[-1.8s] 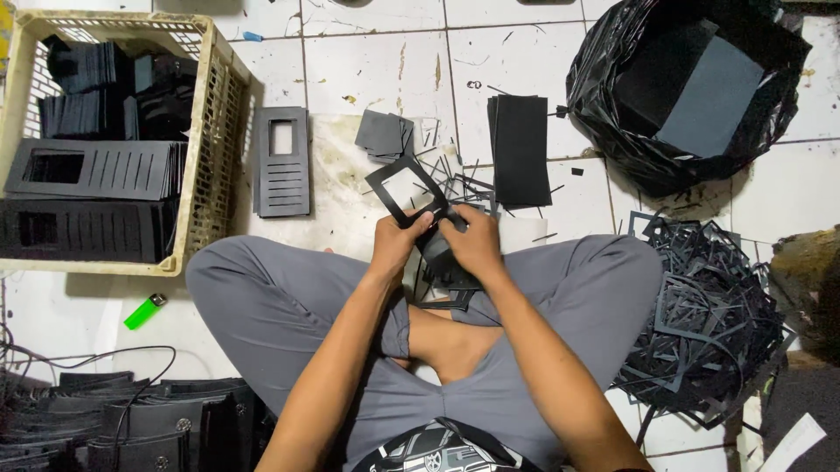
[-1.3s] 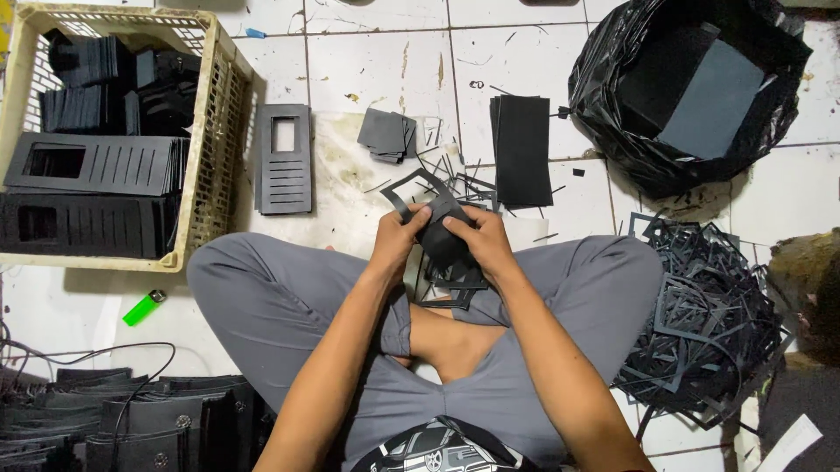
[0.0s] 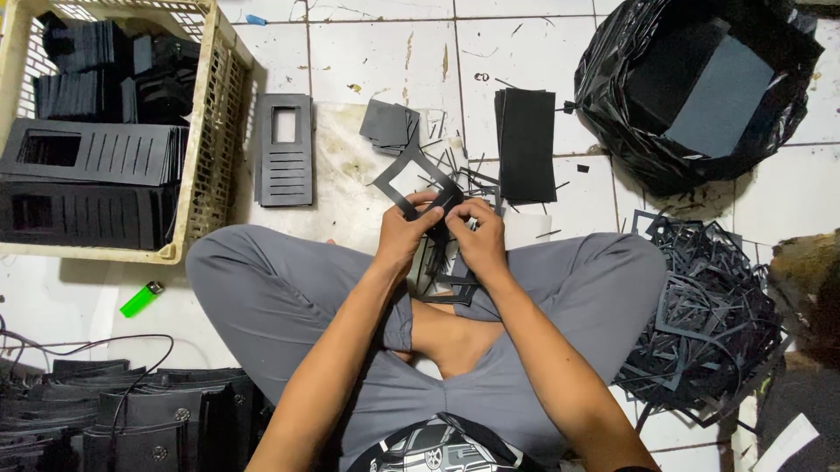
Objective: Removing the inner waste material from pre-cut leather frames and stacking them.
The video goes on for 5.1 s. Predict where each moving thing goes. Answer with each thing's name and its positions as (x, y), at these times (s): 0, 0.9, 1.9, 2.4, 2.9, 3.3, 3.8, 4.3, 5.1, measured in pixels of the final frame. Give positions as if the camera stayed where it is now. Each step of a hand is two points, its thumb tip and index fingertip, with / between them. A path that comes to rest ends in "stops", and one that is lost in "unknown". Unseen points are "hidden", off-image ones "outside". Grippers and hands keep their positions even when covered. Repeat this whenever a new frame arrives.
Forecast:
left hand: (443, 211)/(434, 196) (442, 206)/(430, 193) (435, 206)/(434, 195) (444, 205)/(439, 208) (450, 212)/(446, 212) (440, 204)/(438, 205) (449, 208)/(441, 208) (448, 212)/(443, 216) (444, 206)/(436, 203)

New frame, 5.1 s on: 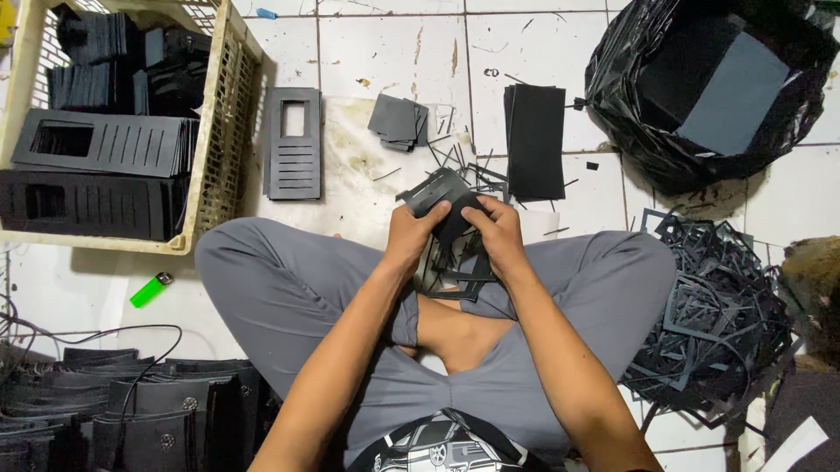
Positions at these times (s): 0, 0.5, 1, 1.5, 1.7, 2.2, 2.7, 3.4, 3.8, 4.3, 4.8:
slotted leather panel with window: (444, 202) (440, 198) (441, 198) (439, 197) (429, 194) (438, 192) (426, 193) (423, 190) (424, 187) (433, 193) (424, 186)
left hand: (451, 204)/(443, 201) (453, 209)/(449, 214) (454, 199)/(445, 207) (461, 202)/(450, 216) (457, 210)/(449, 213) (430, 198)/(413, 193) (414, 196)/(420, 208) (407, 189)/(414, 205) (409, 186)/(421, 195) (424, 193)/(434, 204) (410, 187)/(422, 196)
right hand: (465, 211)/(461, 209) (462, 216)/(462, 214) (466, 210)/(463, 215) (462, 217)/(460, 214) (464, 211)/(464, 208) (466, 206)/(465, 192) (437, 227)/(427, 222) (435, 226)/(435, 229) (450, 213)/(453, 219) (446, 212)/(446, 209) (468, 206)/(472, 208)

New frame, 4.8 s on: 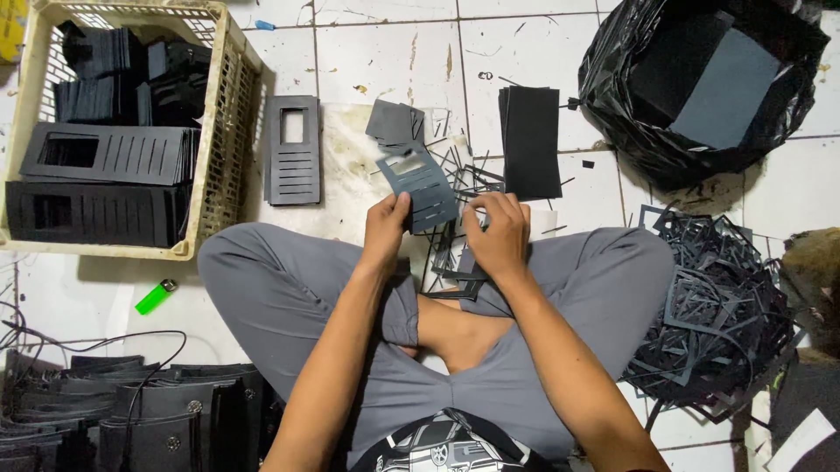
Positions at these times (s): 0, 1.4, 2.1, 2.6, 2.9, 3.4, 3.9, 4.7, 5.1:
slotted leather panel with window: (421, 189) (435, 205) (437, 210) (430, 205) (435, 201) (443, 199) (439, 193) (449, 218) (430, 202)
left hand: (408, 190)/(421, 199) (428, 203)/(438, 220) (432, 203)/(436, 227) (410, 200)/(419, 216) (410, 197)/(423, 194) (434, 208)/(439, 205) (420, 208)/(428, 209) (408, 193)/(414, 191) (405, 199)/(409, 189)
right hand: (465, 208)/(470, 209) (447, 211)/(447, 205) (446, 213)/(447, 211) (448, 208)/(449, 210) (461, 209)/(470, 204) (459, 212)/(484, 175) (464, 204)/(466, 203) (461, 213)/(456, 190) (449, 215)/(445, 191)

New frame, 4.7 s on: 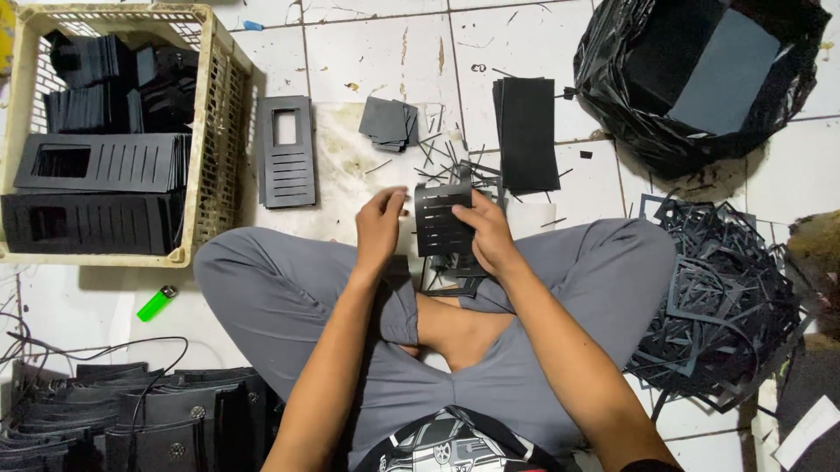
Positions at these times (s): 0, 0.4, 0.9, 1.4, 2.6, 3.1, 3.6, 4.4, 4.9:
slotted leather panel with window: (444, 215) (425, 200) (361, 183) (287, 159) stops
black pre-cut leather panel: (528, 134) (528, 134) (528, 134) (528, 134) (528, 134) (528, 137) (525, 132) (443, 211) (444, 218)
left hand: (400, 192)/(406, 189) (398, 198)/(401, 188) (249, 173)/(254, 154) (226, 180)/(239, 167) (428, 204)/(434, 199) (425, 198)/(432, 196) (430, 200)/(436, 202) (436, 194)/(439, 199) (421, 184)/(436, 198)
right hand: (455, 211)/(449, 187) (443, 213)/(438, 189) (365, 185)/(363, 166) (311, 180)/(315, 158) (515, 201)/(511, 176) (526, 177)/(523, 174) (541, 160)/(538, 153) (463, 199)/(464, 183) (466, 203)/(464, 186)

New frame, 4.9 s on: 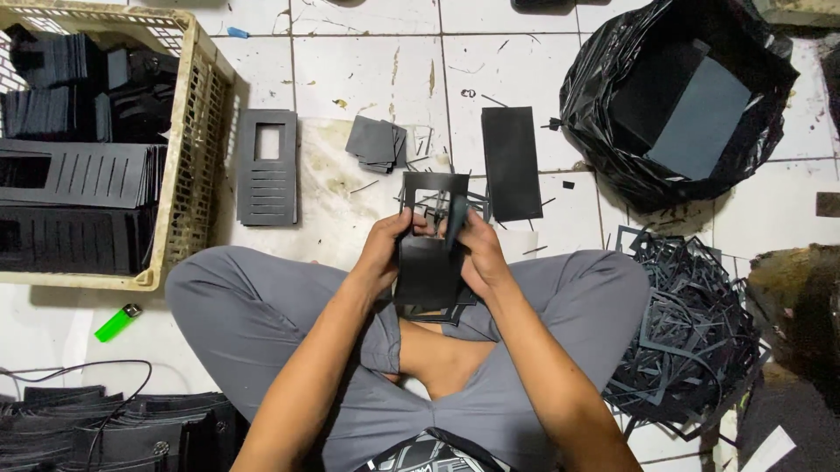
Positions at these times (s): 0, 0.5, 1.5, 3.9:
small rectangular leather cutout: (455, 219) (465, 230) (470, 179) (353, 131)
left hand: (407, 206)/(422, 220) (419, 212)/(427, 221) (412, 212)/(419, 219) (396, 223)/(393, 217)
right hand: (452, 228)/(450, 210) (436, 235)/(452, 229) (473, 192)/(476, 189) unknown

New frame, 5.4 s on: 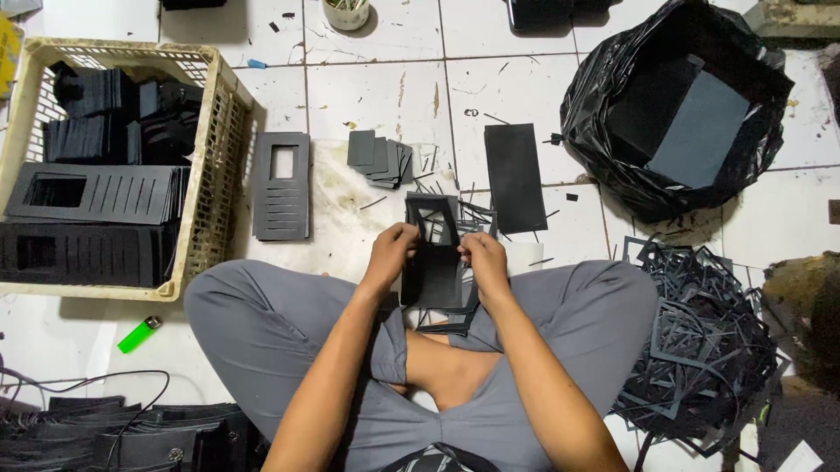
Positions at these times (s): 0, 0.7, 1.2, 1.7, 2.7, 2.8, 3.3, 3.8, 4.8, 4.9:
black pre-cut leather panel: (432, 252) (438, 260) (417, 245) (419, 260) (371, 245) (383, 250) (378, 235) (385, 235) (390, 229) (395, 229)
thin leather border strip: hidden hidden (467, 224) (448, 239) (555, 253) (584, 254) (537, 242) hidden hidden hidden
bunch of leather border offcuts: (469, 273) (469, 273) (469, 273) (469, 273) (469, 273) (469, 273) (468, 268) (535, 269) (781, 344) (781, 344)
left hand: (418, 229)/(421, 232) (438, 240)/(438, 254) (389, 205)/(398, 211) (398, 211)/(415, 214) (345, 205)/(334, 203) (353, 206)/(329, 194) (418, 246)/(408, 230) (416, 264)/(420, 240) (412, 251)/(411, 238) (414, 248)/(412, 232)
right hand: (463, 240)/(459, 240) (456, 234)/(454, 232) (479, 228)/(481, 222) (438, 255)/(429, 245) (602, 236)/(590, 253) (631, 242)/(616, 258) (469, 264)/(492, 248) (543, 259)/(547, 241) (705, 331)/(715, 318) (617, 284)/(618, 271)

